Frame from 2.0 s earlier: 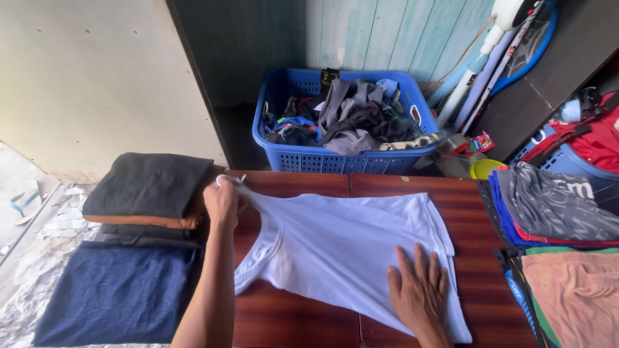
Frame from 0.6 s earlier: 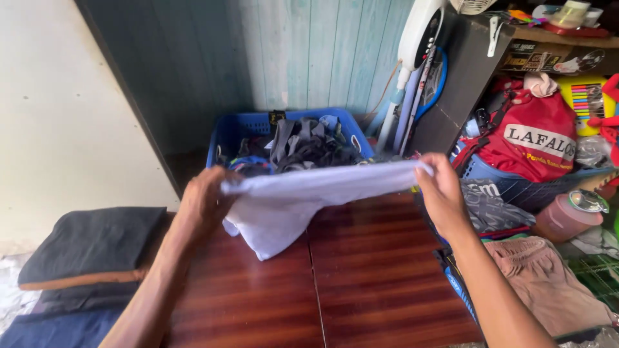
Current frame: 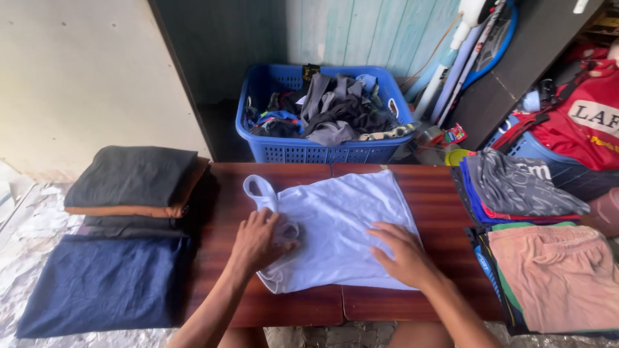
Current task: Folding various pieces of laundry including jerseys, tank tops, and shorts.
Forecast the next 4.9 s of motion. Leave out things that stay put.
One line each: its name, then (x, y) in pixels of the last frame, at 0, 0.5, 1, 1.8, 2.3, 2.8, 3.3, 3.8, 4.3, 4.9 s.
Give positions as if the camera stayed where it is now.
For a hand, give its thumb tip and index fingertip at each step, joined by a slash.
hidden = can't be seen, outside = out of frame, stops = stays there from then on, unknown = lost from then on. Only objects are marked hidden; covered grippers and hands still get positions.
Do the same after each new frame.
lavender-white tank top: (334, 230) (344, 229) (324, 219) (353, 225) (353, 231) (354, 226) (344, 235) (346, 216) (347, 215) (355, 214)
left hand: (295, 238)/(278, 212) (213, 234)/(206, 228) (211, 246)/(212, 240) (312, 271)/(307, 243) (314, 283)/(309, 251) (303, 284)/(305, 252) (282, 291)/(290, 275) (287, 199)/(276, 199) (310, 220)/(303, 204) (302, 257)/(313, 241)
right hand: (376, 250)/(373, 236) (291, 189)/(293, 182) (244, 157)/(235, 163) (337, 233)/(330, 220) (375, 253)/(377, 248) (386, 262)/(391, 242) (390, 308)/(389, 280) (402, 189)/(399, 179) (375, 201)/(379, 183) (349, 271)/(347, 261)

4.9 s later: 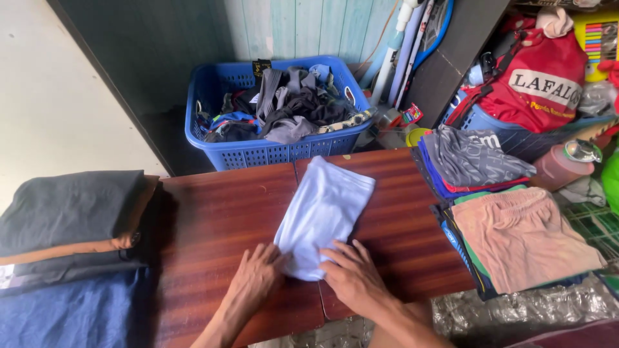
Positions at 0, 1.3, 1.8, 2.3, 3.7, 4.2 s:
lavender-white tank top: (324, 217) (303, 220) (307, 226) (299, 219) (481, 154) (482, 153)
left hand: (277, 271)/(286, 252) (257, 215)/(262, 216) (282, 194)/(277, 204) (302, 221)/(287, 200) (458, 156)/(446, 133) (400, 162)/(390, 148)
right hand: (326, 278)/(322, 268) (332, 203)/(336, 189) (327, 200)/(329, 185) (308, 212)/(310, 192) (498, 152)/(509, 144) (447, 158)/(456, 144)

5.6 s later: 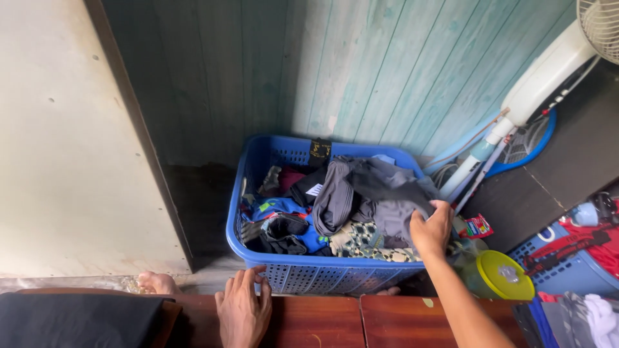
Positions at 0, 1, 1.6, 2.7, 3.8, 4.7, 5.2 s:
off-white tank top: hidden hidden hidden hidden hidden (361, 263) outside
large gray garment: (385, 198) (398, 202) (391, 196) (375, 204) stops
maroon garment: (291, 180) (344, 194) (312, 200) stops
left hand: (265, 281)/(261, 269) (258, 288)/(255, 270) (259, 287)/(255, 267) (236, 245)/(221, 220) (265, 198)/(259, 192) (358, 209)/(357, 226) (442, 259)/(421, 235)
right hand: (419, 210)/(437, 200) (397, 225)/(395, 214) (342, 224)/(348, 188) (338, 242)/(345, 230) (315, 238)/(324, 243) (380, 255)/(379, 216) (527, 328)/(504, 290)

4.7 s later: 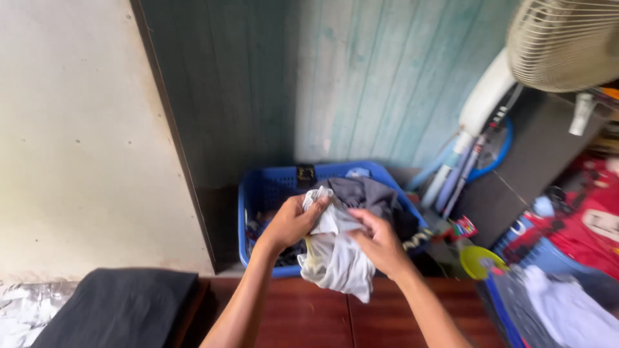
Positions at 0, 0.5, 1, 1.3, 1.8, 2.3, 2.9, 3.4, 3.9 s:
off-white tank top: (337, 246) (385, 296) (365, 337) outside outside outside outside outside outside
left hand: (327, 204)/(329, 218) (343, 208)/(332, 198) (264, 297)/(269, 284) outside/(240, 343) outside outside/(240, 337) outside outside/(278, 347) outside
right hand: (348, 239)/(347, 212) (415, 258)/(401, 237) (451, 333)/(443, 326) outside/(407, 339) outside outside outside outside outside

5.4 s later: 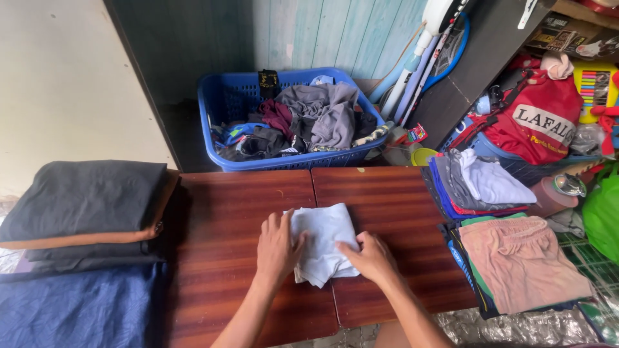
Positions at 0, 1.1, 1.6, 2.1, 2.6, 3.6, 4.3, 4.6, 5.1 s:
off-white tank top: (322, 244) (499, 168) (486, 175) (491, 178) stops
large gray garment: (322, 114) (322, 114) (322, 114) (322, 114) (322, 114) (331, 114) (283, 104) (282, 108) (268, 100)
left hand: (302, 230)/(286, 209) (490, 156)/(474, 137) (489, 168)/(489, 144) (397, 168)/(402, 148) (240, 156)/(218, 143) (236, 158)/(223, 159) (284, 127)/(262, 95) (261, 120)/(255, 113) (278, 121)/(259, 88)
right hand: (344, 241)/(360, 237) (527, 153)/(547, 136) (484, 173)/(487, 159) (474, 162)/(483, 151) (367, 144)/(363, 136) (339, 127)/(355, 101) (329, 132)/(333, 111) (367, 111)/(369, 104) (389, 94)/(390, 74)

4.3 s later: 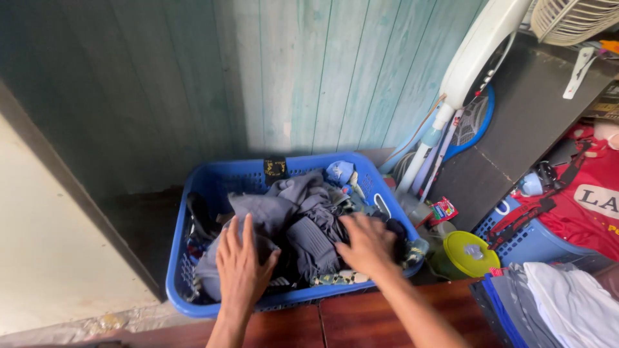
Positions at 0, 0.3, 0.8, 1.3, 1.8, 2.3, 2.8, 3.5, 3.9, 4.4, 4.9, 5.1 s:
black underwear with red print: (392, 237) (379, 235) (382, 226) (337, 325) outside outside outside outside outside outside outside outside
large gray garment: (276, 217) (277, 211) (256, 217) (239, 253) stops
left hand: (277, 252)/(246, 215) (249, 232)/(242, 224) (269, 243)/(242, 206) (297, 307)/(306, 304) outside outside outside outside outside outside outside outside
right hand: (338, 246)/(341, 216) (384, 211)/(385, 201) (414, 198)/(412, 175) (428, 278)/(417, 274) outside outside (406, 328)/(392, 320) outside outside outside outside outside

